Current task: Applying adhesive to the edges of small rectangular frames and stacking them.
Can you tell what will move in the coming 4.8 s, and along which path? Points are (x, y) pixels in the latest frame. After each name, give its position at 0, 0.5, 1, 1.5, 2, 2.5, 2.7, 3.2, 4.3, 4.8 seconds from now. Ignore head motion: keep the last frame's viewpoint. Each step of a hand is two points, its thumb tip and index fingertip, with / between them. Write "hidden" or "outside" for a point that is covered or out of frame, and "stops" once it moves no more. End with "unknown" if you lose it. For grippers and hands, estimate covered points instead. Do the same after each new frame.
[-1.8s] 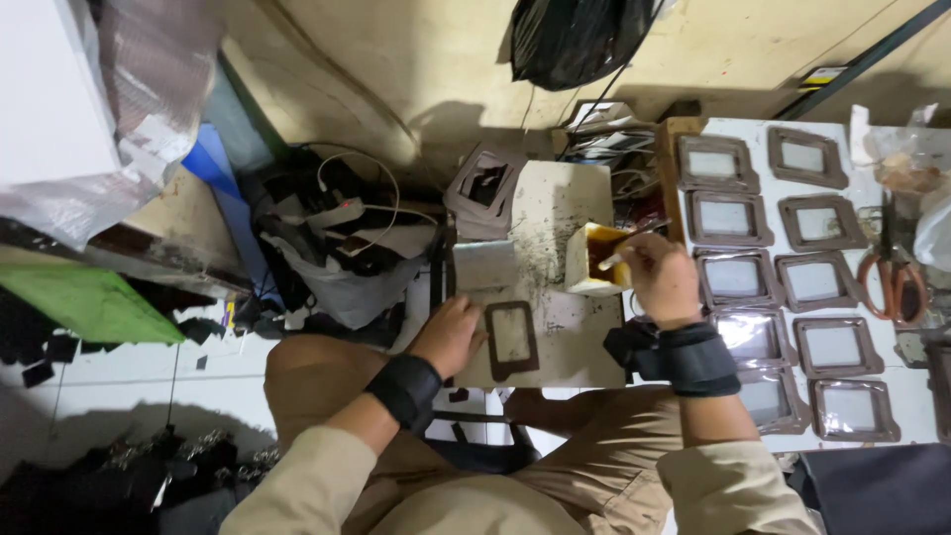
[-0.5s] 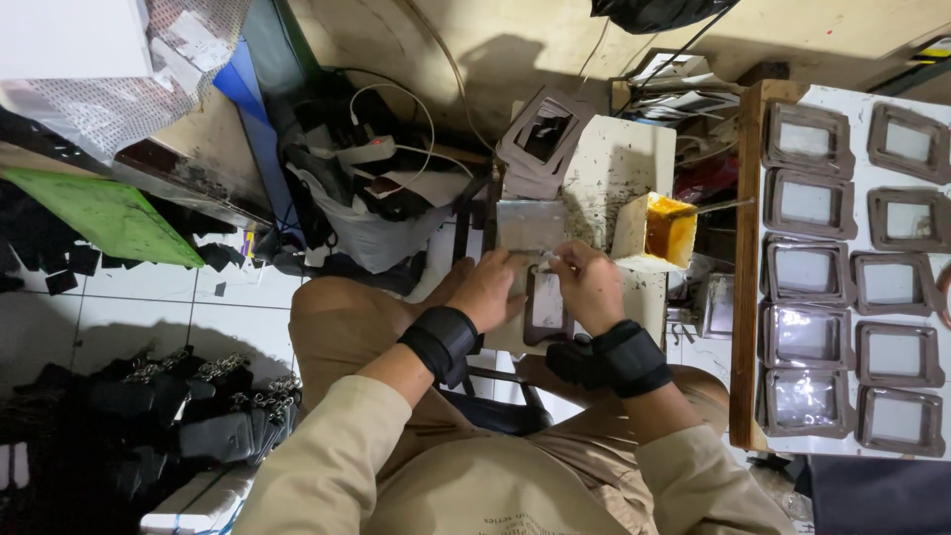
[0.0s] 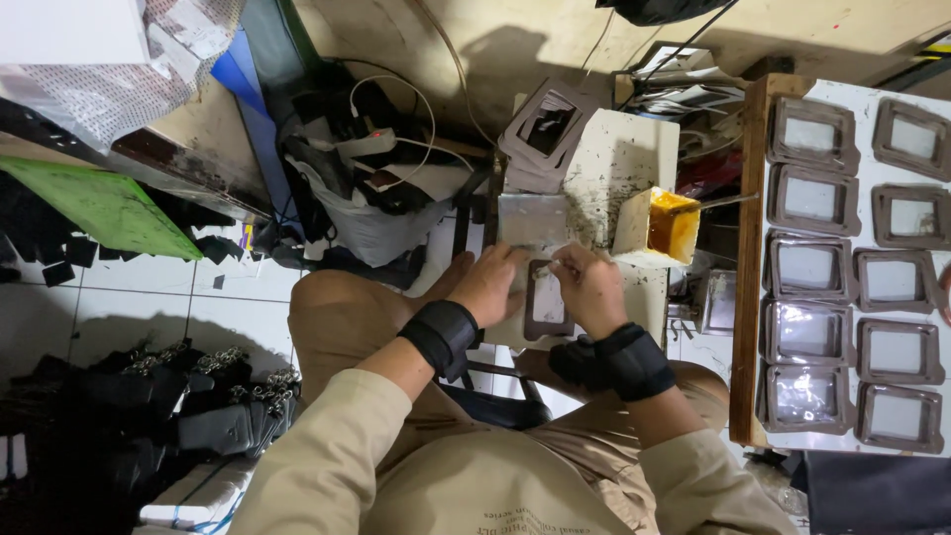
small white glue applicator: (545, 269) (550, 284) (539, 308) (554, 299) (541, 281) (538, 281) (537, 281) (538, 296) (670, 243) (664, 223)
left hand: (527, 293)/(531, 259) (533, 339)/(526, 260) (530, 339)/(525, 249) (513, 311)/(515, 283) (518, 296)/(516, 278) (519, 291)/(514, 277) (524, 294)/(517, 277) (522, 294)/(515, 278) (533, 280)/(538, 275) (542, 247)/(557, 244)
right hand: (552, 269)/(554, 261) (546, 285)/(551, 276) (541, 309)/(542, 304) (567, 302)/(561, 291) (545, 287)/(545, 282) (539, 283)/(539, 280) (541, 283)/(541, 280) (543, 299)/(539, 296) (682, 244)/(691, 236) (669, 225)/(675, 215)

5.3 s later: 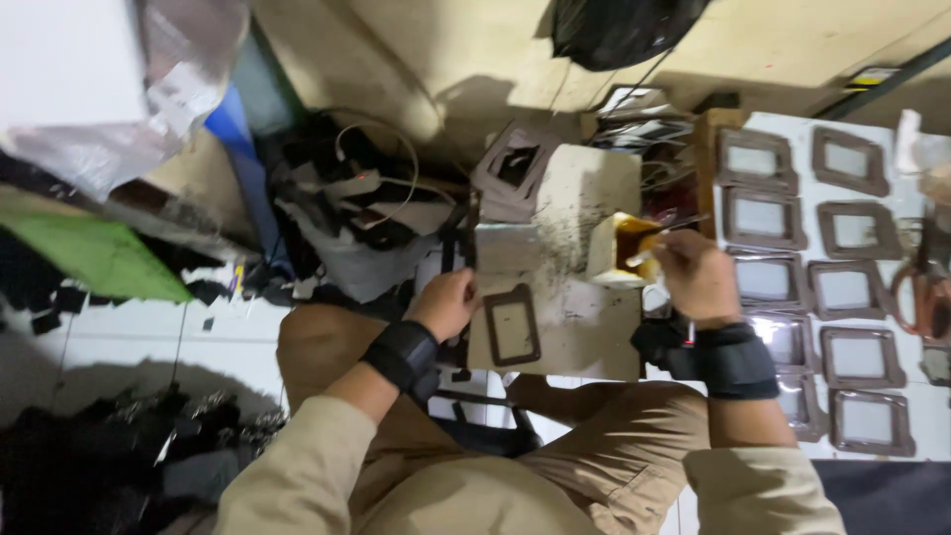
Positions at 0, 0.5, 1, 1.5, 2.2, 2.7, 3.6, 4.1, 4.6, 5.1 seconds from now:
small white glue applicator: (640, 257) (525, 299) (512, 301) (511, 303) (510, 328) (509, 352) (503, 304) (505, 340) (526, 349) (596, 301)
left hand: (479, 299)/(472, 292) (489, 292)/(482, 288) (496, 295)/(484, 289) (491, 293)/(484, 291) (488, 297)/(481, 291) (489, 298)/(480, 291) (492, 297)/(482, 292) (489, 297)/(481, 291) (488, 298)/(480, 291) (501, 356)/(505, 331)
right hand: (654, 251)/(656, 241) (531, 302)/(531, 293) (517, 301)/(520, 292) (518, 304)/(519, 296) (511, 327)/(513, 321) (518, 353)/(514, 350) (505, 306)/(504, 302) (508, 341)/(507, 339) (527, 352)/(523, 345) (603, 314)/(609, 308)

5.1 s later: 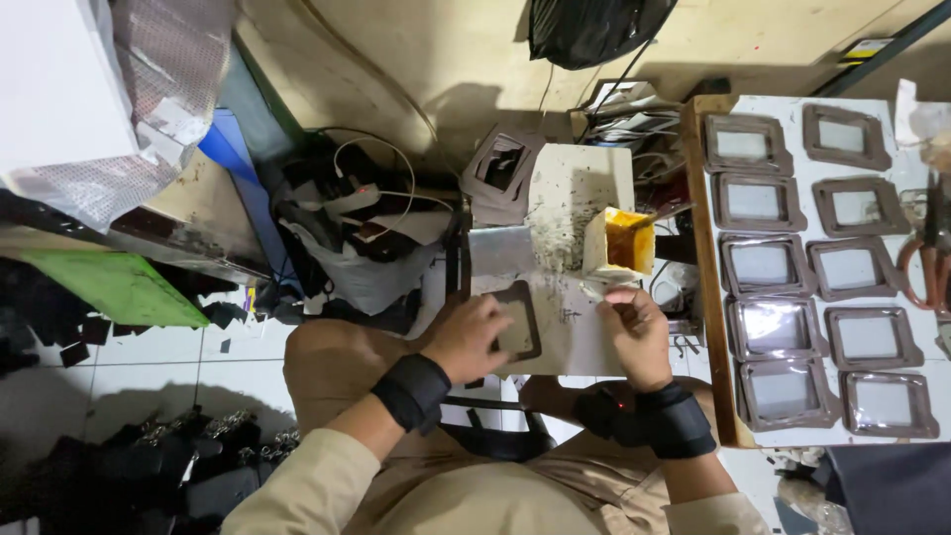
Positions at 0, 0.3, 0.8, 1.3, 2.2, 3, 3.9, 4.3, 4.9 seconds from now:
small white glue applicator: (594, 293) (593, 296) (598, 293) (597, 298) (645, 243) (636, 250) (558, 282) (560, 288) (579, 304)
clear plastic sheet: hidden hidden (506, 246) (508, 251) (514, 255) (522, 283) (518, 316) (521, 319) (505, 300)
left hand: (504, 355)/(506, 330) (508, 362)/(510, 350) (511, 310)/(505, 296) (495, 258)/(482, 229) (502, 272)/(494, 254) (526, 302)/(526, 280) (527, 340)/(546, 315) (524, 334)/(540, 311) (513, 307)/(520, 290)
right hand: (603, 306)/(609, 299) (602, 306)/(609, 297) (608, 304)/(609, 297) (611, 308)/(612, 295) (653, 236)/(652, 229) (645, 240)/(646, 230) (575, 281)/(570, 262) (577, 290)/(571, 276) (596, 312)/(591, 290)

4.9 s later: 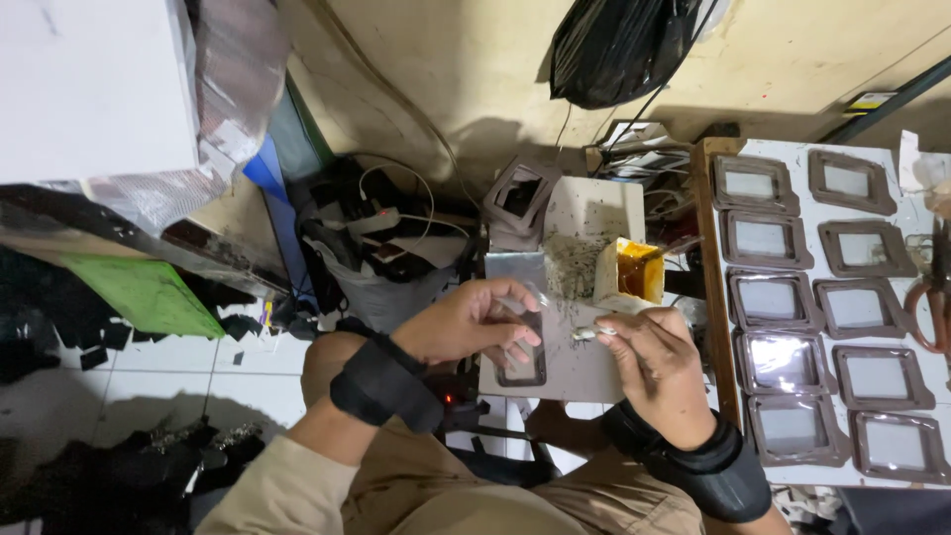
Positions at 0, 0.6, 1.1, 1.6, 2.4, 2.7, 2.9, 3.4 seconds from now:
small white glue applicator: (590, 333) (635, 273) (642, 296) (590, 288) (575, 313) (569, 330) (567, 338) (596, 323)
clear plastic sheet: (519, 325) (512, 317) (526, 298) (534, 312) (533, 305) (527, 301) (523, 297) (522, 286)
left hand: (526, 332)/(533, 316) (507, 324)/(506, 292) (522, 313)/(524, 286) (531, 327)/(534, 296) (531, 323)/(534, 289) (525, 316)/(527, 282) (524, 309)/(526, 285) (514, 301)/(501, 302)
right hand: (606, 341)/(602, 319) (641, 278)/(643, 268) (653, 285)/(653, 278) (606, 288)/(611, 275) (589, 314)/(596, 304) (585, 334)/(587, 321) (583, 348)/(583, 331) (615, 333)/(624, 318)

